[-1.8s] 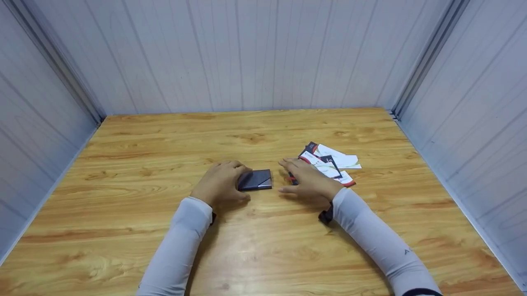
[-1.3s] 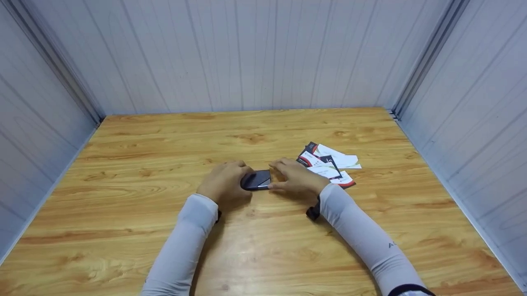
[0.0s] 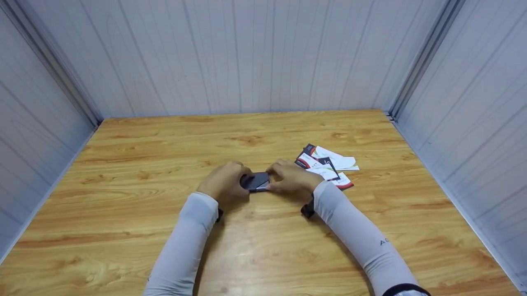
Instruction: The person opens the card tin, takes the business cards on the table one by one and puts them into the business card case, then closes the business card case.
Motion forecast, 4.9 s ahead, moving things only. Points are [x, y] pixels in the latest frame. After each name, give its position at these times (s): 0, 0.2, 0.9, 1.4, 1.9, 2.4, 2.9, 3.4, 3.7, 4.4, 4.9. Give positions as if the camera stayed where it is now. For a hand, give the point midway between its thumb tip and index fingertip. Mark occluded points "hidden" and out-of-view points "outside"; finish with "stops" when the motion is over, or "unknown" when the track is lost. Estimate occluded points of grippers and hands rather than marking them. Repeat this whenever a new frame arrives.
left hand: [247, 186] [247, 184] [246, 175] [245, 163] [244, 157] [245, 163] [243, 168] [243, 173] [244, 173] unknown
right hand: [264, 178] [264, 178] [264, 177] [265, 178] [265, 178] [262, 179] [263, 183] [263, 183] [263, 183] [285, 162] [311, 159]

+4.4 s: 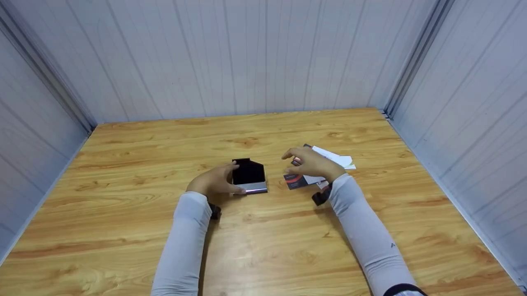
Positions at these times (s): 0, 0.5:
right hand: [282, 163] [308, 159]

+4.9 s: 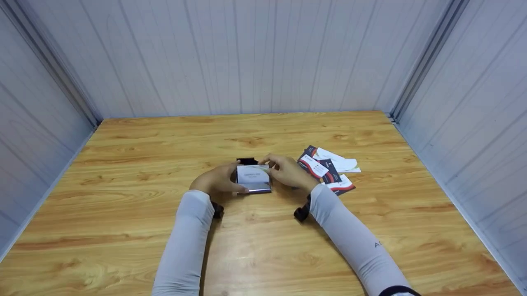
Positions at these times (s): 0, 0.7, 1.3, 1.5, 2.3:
right hand: [259, 166] [258, 173] [258, 177] [258, 177] [278, 161]

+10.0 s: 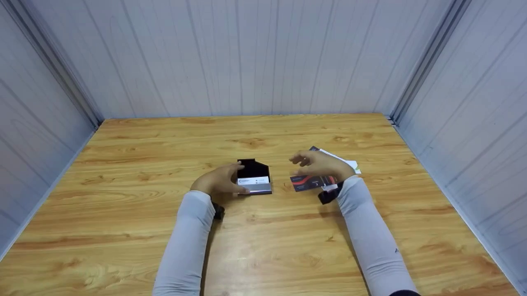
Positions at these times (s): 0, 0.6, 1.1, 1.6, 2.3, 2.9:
right hand: [289, 165] [304, 179] [304, 182] [302, 180] [304, 181] [298, 168]

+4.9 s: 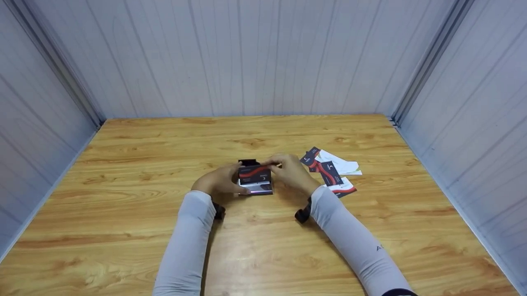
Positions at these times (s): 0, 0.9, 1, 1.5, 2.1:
right hand: [262, 163] [262, 173] [261, 176] [261, 178] [272, 168]

